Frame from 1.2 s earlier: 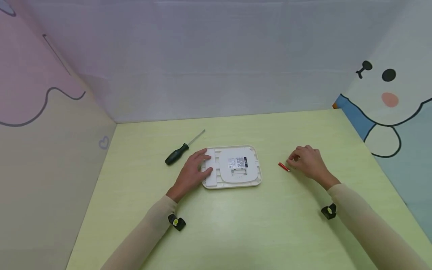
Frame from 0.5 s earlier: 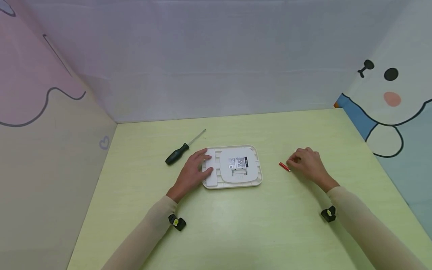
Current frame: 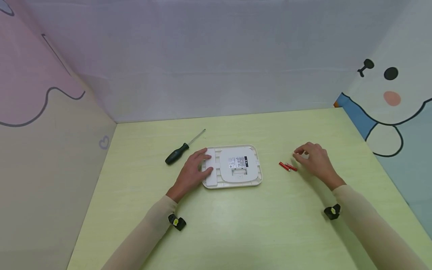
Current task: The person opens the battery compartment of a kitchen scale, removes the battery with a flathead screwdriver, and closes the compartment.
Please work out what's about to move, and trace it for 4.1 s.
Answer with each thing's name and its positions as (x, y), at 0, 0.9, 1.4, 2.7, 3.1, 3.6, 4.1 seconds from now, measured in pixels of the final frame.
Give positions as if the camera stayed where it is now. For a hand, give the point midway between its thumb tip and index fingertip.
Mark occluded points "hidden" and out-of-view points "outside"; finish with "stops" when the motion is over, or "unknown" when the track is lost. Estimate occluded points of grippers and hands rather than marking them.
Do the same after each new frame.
small white battery cover: (304, 155) (301, 154) (300, 153) (296, 152) (285, 151) (268, 149) (252, 153)
right hand: (294, 154) (304, 158) (305, 158) (304, 152) (294, 151) (276, 150) (259, 155)

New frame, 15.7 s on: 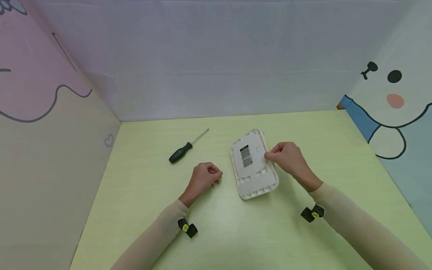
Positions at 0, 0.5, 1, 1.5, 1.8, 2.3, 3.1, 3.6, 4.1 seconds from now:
white and yellow kitchen scale: (254, 165) (248, 165) (242, 168) (238, 168) (236, 168) (234, 168) (233, 167) (227, 167) (220, 169)
left hand: (220, 174) (224, 170) (229, 171) (230, 169) (231, 167) (233, 162) (232, 164) (222, 165) (210, 166)
right hand: (268, 157) (260, 158) (251, 160) (247, 161) (242, 163) (240, 164) (249, 170) stops

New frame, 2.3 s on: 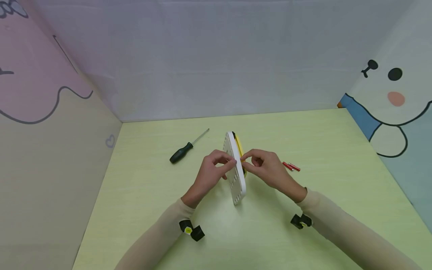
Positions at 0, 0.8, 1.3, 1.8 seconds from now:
white and yellow kitchen scale: (235, 167) (234, 167) (228, 167) (221, 169)
left hand: (234, 162) (233, 163) (223, 164) (211, 166)
right hand: (241, 164) (250, 170) stops

